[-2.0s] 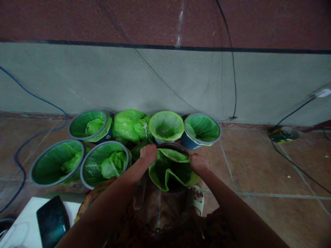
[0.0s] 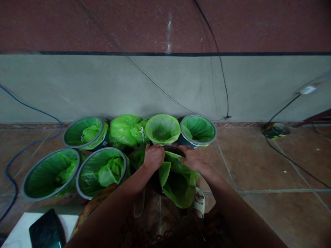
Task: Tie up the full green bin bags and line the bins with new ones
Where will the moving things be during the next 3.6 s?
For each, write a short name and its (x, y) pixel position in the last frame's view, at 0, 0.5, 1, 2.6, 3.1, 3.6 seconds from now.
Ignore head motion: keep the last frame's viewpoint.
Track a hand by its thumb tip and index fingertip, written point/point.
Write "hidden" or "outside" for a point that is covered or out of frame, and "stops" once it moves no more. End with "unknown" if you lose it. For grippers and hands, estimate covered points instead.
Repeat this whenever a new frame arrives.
green bin liner: (177, 178) (177, 179) (175, 172) stops
left hand: (163, 152)/(162, 155) (161, 155)/(162, 156) (150, 157)/(151, 157) unknown
right hand: (180, 160)/(178, 149) (179, 155)/(176, 155) (196, 156)/(196, 159) (184, 163)/(183, 149) (188, 156)/(185, 156) (183, 160)/(183, 161)

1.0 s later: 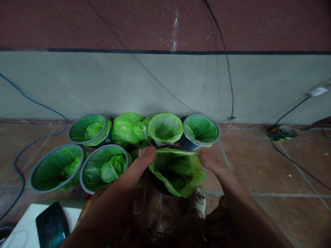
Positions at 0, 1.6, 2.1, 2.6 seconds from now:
right hand: (199, 156)/(198, 159) (186, 162)/(185, 148) (190, 155)/(187, 156) (185, 159)/(185, 160)

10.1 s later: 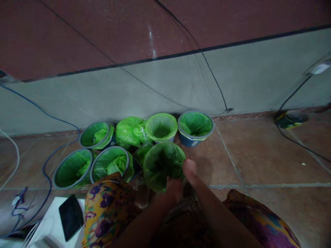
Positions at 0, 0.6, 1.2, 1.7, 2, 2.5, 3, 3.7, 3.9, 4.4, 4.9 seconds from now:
left hand: (182, 189)/(180, 187) (171, 160)/(168, 153) unknown

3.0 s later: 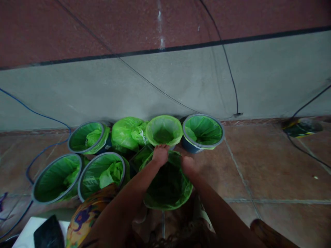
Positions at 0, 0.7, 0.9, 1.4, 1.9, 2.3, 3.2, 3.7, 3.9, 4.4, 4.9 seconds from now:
green bin liner: (167, 180) (169, 181) (170, 181) (172, 181) (172, 182) (175, 179) (174, 182) stops
dark round bin: (167, 185) (171, 187) (172, 187) (172, 187) (173, 187) (176, 185) (174, 187) stops
left hand: (167, 153)/(169, 149) (178, 159)/(177, 160) (177, 161)/(176, 162) (173, 152)/(172, 155) (173, 154)/(174, 155) (174, 163)/(173, 158) (173, 163)/(172, 165) (172, 154)/(174, 154) (168, 156)/(169, 156) (179, 153)/(179, 152) (171, 155)/(172, 154)
right hand: (180, 161)/(179, 161) (199, 164)/(199, 160) (194, 157)/(191, 155) (189, 154)/(186, 153) (182, 157)/(181, 157) (198, 171)/(196, 171) (186, 158)/(183, 155) (182, 156)/(178, 154) (183, 157)/(180, 156) (191, 152)/(188, 153) (188, 163)/(186, 164)

